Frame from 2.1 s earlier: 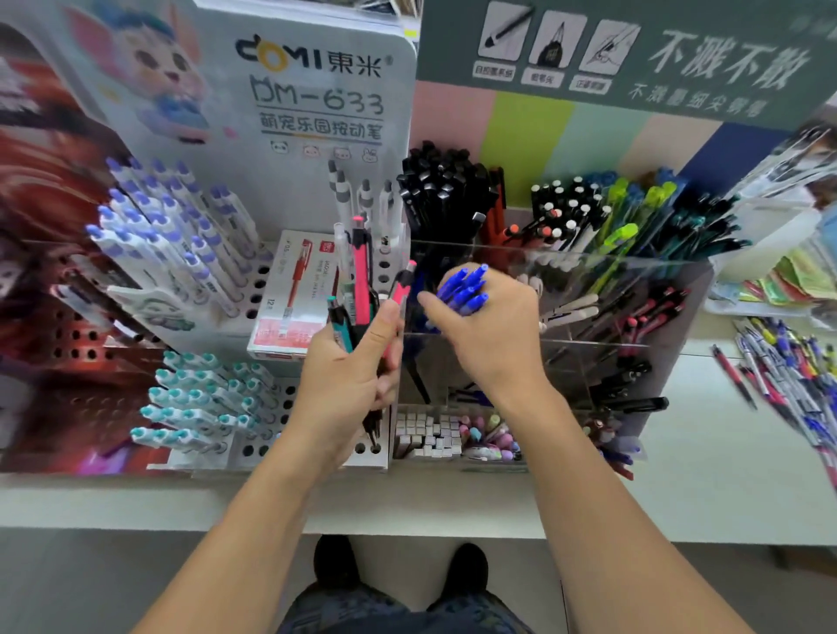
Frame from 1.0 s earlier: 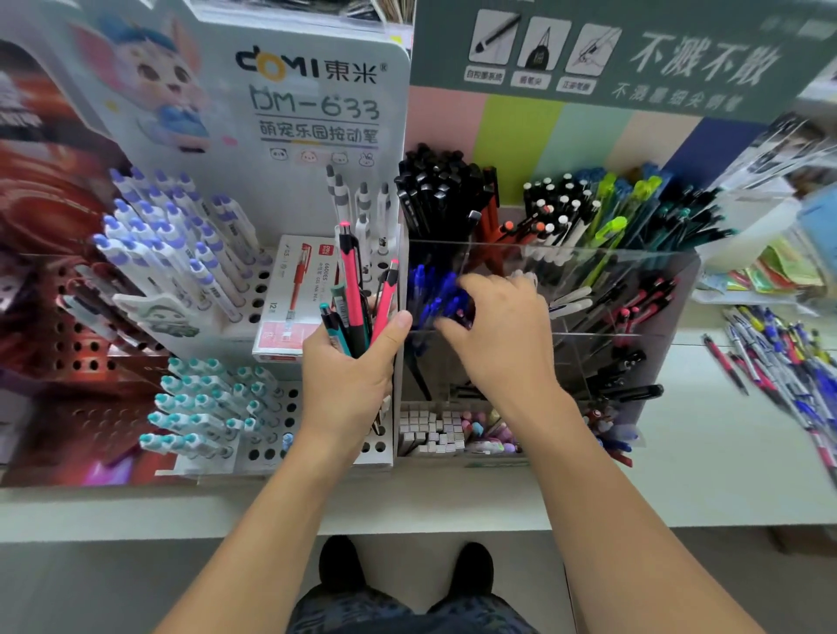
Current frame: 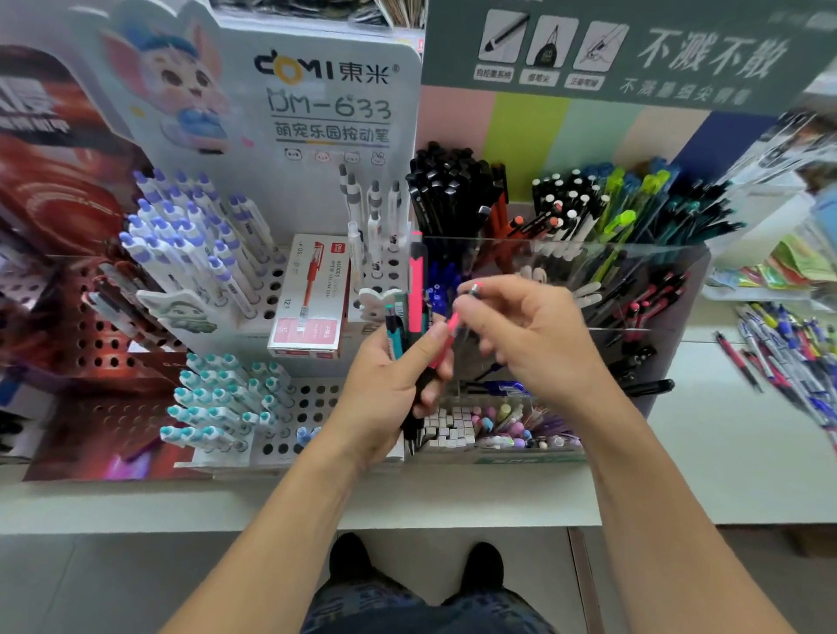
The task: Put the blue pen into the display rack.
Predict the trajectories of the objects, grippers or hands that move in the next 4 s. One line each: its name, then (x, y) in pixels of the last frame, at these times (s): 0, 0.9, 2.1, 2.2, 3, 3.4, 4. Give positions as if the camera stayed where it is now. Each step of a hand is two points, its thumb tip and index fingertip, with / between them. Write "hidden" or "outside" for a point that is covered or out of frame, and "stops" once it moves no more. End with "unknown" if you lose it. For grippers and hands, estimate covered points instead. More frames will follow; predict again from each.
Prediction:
pair of pink and black pens: (429, 320) (706, 315) (775, 283) stops
pair of teal and black pens: (396, 340) (584, 371) (621, 322) (652, 296) (717, 184) (686, 216) (686, 216)
pale green pen: hidden (578, 333) (585, 329) (598, 306) (579, 283) (586, 275) (618, 255)
left hand: (449, 325)/(450, 346) (603, 337)/(618, 340) (618, 350)/(614, 338) (638, 324)/(635, 318) (572, 288)/(577, 287) (578, 279)/(587, 278) (613, 258)/(621, 254)
right hand: (457, 305)/(456, 300) (655, 290)/(654, 282) (630, 313)/(619, 308) (661, 283)/(656, 280) (690, 195)/(693, 191) (689, 160)/(685, 166) (732, 177)/(722, 182)

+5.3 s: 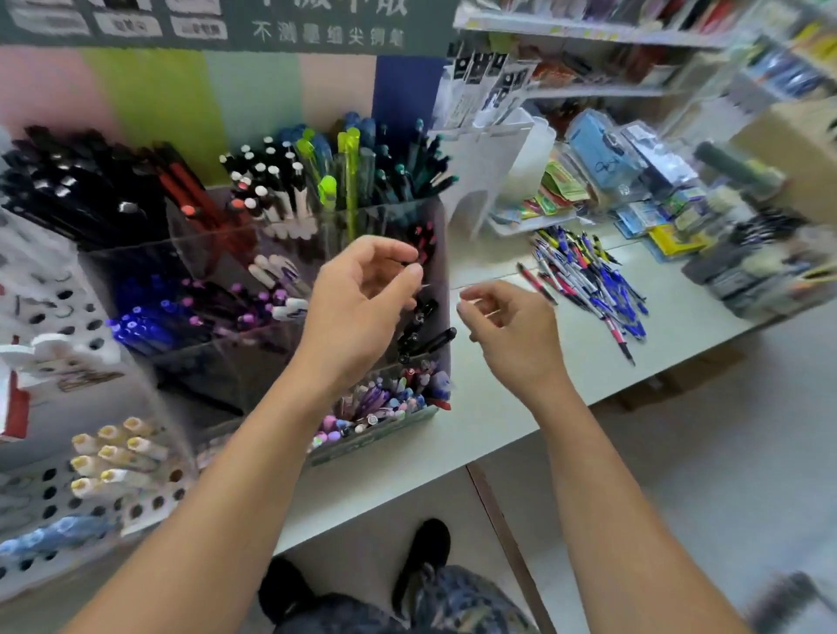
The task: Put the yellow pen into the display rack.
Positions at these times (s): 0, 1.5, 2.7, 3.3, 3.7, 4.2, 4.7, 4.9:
bunch of yellow and black pens: hidden hidden (551, 286) (528, 301) (517, 304) (510, 306) (519, 311) (550, 298)
yellow and black pen: hidden hidden (529, 257) (512, 263) (516, 280) (549, 316) (528, 284) (561, 284)
bunch of white pens: hidden (594, 277) (581, 303) (551, 312) (540, 315) (534, 318) (539, 316) (562, 305)
bunch of pink and black pens: hidden (569, 294) (560, 316) (532, 329) (519, 333) (516, 340) (518, 335) (546, 322)
left hand: (411, 267)/(413, 256) (577, 261)/(525, 277) (557, 296)/(561, 298) (534, 305)/(533, 305) (522, 311)/(524, 311) (515, 314)/(517, 315) (529, 311)/(529, 310) (561, 300)/(557, 298)
right hand: (459, 298)/(457, 290) (622, 292)/(625, 293) (583, 277)/(580, 275) (513, 267)/(508, 238) (510, 270)/(506, 246) (530, 291)/(520, 272) (543, 302)/(537, 306) (560, 270)/(550, 275)

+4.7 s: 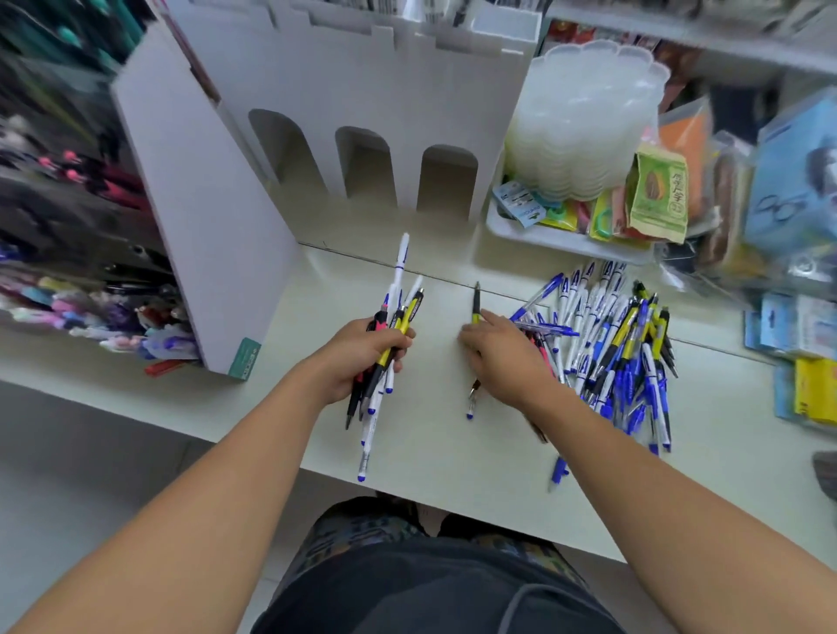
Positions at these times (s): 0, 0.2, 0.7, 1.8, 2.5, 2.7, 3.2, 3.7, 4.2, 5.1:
bunch of yellow and black pens: (396, 333) (451, 344) (450, 329) (408, 375) (43, 384) (9, 397) outside outside outside outside
yellow and black pen: (476, 314) (481, 337) (484, 332) (435, 365) (156, 340) (57, 288) outside outside outside outside
bunch of white pens: (385, 353) (431, 360) (432, 355) (382, 407) outside outside outside outside outside outside
bunch of pink and black pens: (366, 359) (416, 369) (415, 366) (368, 416) outside outside outside outside outside outside
left hand: (409, 342)/(415, 341) (465, 356)/(464, 351) (453, 352)/(447, 349) (424, 379)/(419, 380) (71, 396)/(23, 402) (18, 412)/outside outside outside outside outside
right hand: (481, 348)/(473, 348) (486, 315)/(485, 316) (519, 335)/(514, 327) (414, 345)/(408, 351) (130, 280)/(129, 291) (24, 235)/(36, 246) outside outside outside outside

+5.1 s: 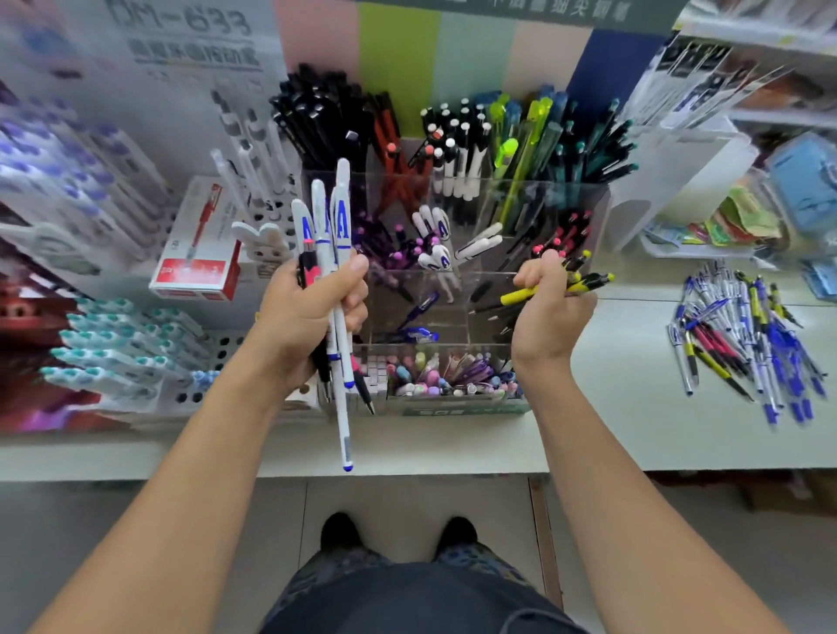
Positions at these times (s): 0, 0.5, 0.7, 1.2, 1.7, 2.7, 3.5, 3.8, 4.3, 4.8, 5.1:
bunch of yellow and black pens: (547, 292) (479, 305) (461, 320) stops
bunch of white pens: (332, 281) (355, 284) (351, 280) (365, 284) (428, 291) (509, 331) (499, 319) (529, 298) (512, 212) (476, 224) (457, 244)
white pen with blue trim: hidden hidden hidden hidden hidden hidden (426, 408) (399, 406) (397, 320) (388, 318) (392, 330)
bunch of pink and black pens: (316, 307) (341, 317) (340, 306) (352, 297) (404, 333) (462, 379) (431, 389) (403, 393) (383, 332) (375, 331) (376, 350)
left hand: (370, 262)/(356, 269) (386, 257)/(376, 269) (381, 251)/(371, 261) (371, 239)/(364, 250) (443, 278)/(442, 301) (525, 339)/(520, 354) (492, 323)/(495, 335) (470, 334)/(467, 339) (427, 281)/(428, 250) (417, 286)/(416, 275) (423, 300)/(425, 290)
right hand: (547, 257)/(526, 290) (450, 301)/(466, 320) (441, 320)/(461, 309) (424, 385)/(450, 412) (445, 328)/(439, 345) (514, 269)/(493, 294) (512, 256)/(498, 277) (566, 232)/(555, 249) (527, 174)/(510, 192) (447, 211)/(448, 227) (466, 205)/(491, 186)

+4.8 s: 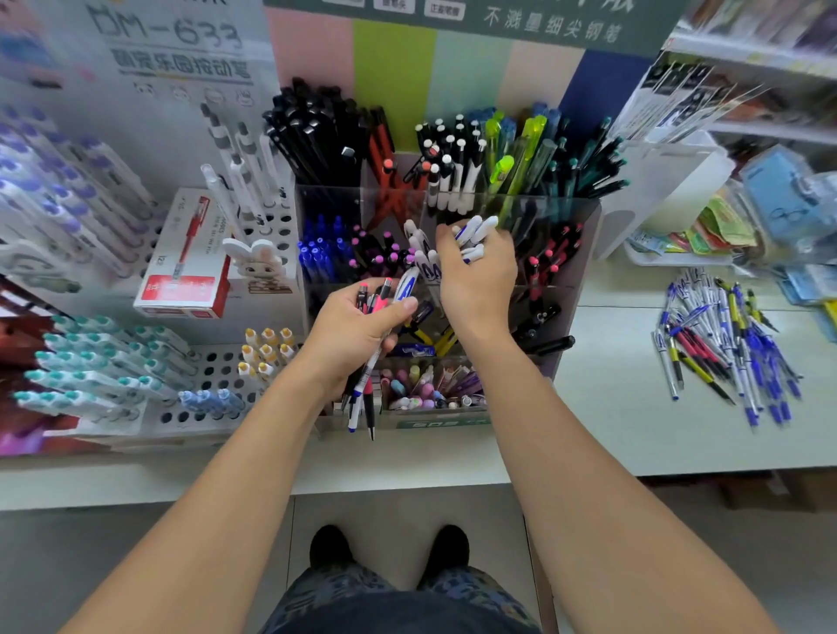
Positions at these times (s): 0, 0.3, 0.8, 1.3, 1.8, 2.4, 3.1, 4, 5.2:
bunch of white pens: (471, 238) (450, 255) stops
white pen with blue trim: (383, 333) (388, 346) (416, 371) (521, 419) (463, 367) (464, 373) (512, 321) (512, 299) (439, 250)
white pen with blue trim: hidden hidden (377, 423) (426, 383) (416, 382) (415, 334) (546, 281) (523, 280) (446, 243)
bunch of pink and black pens: (370, 346) (372, 366) (393, 380) (419, 376) (404, 375) (405, 351) (400, 379) (401, 375) (383, 361)
left hand: (412, 301)/(411, 289) (419, 315)/(421, 304) (455, 364)/(440, 348) (424, 321)/(424, 305) (404, 316)/(410, 309) (403, 288)/(407, 296) (487, 375)/(470, 370) (444, 302)/(457, 308) (368, 267)/(385, 283)
right hand: (442, 225)/(443, 241) (461, 219)/(486, 201) (440, 322)/(444, 342) (439, 381)/(460, 400) (421, 386)/(438, 397) (423, 357)/(438, 374) (528, 277)/(531, 278) (513, 274)/(502, 278) (460, 273)/(460, 220)

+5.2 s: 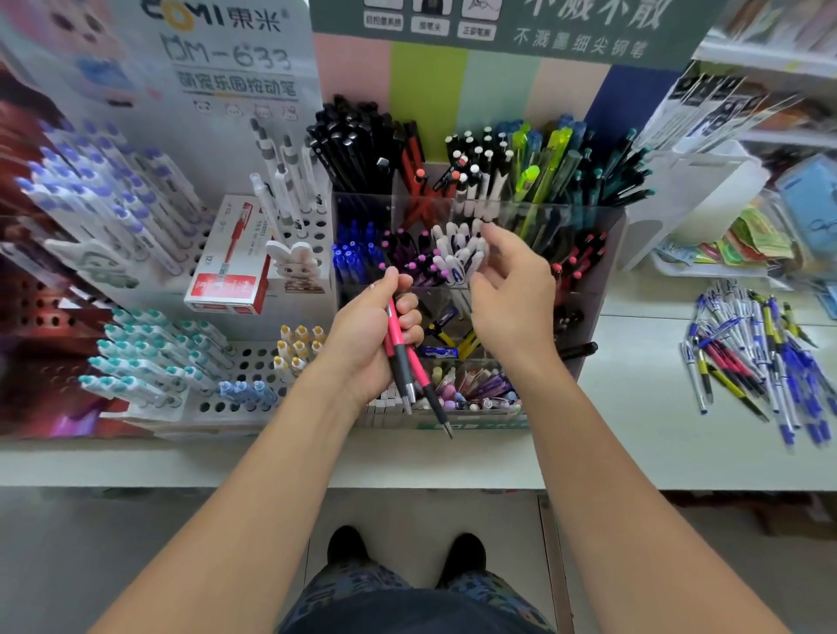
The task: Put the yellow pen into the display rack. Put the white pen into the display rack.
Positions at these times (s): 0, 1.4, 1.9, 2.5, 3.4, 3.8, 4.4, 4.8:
bunch of pink and black pens: (408, 359) (606, 245) (590, 256) (601, 256) hidden hidden hidden hidden
left hand: (397, 269)/(412, 285) (589, 285)/(565, 251) (584, 277)/(574, 256) (603, 269)/(595, 232) (762, 408)/(693, 383) (760, 374)/(700, 370) (764, 362)/(718, 355) (734, 364)/(727, 360)
right hand: (484, 277)/(485, 226) (584, 263)/(599, 254) (587, 257)/(598, 240) (640, 253)/(634, 257) (829, 431)/(834, 425) (804, 385)/(801, 382) (765, 377)/(763, 377) (769, 372)/(769, 377)

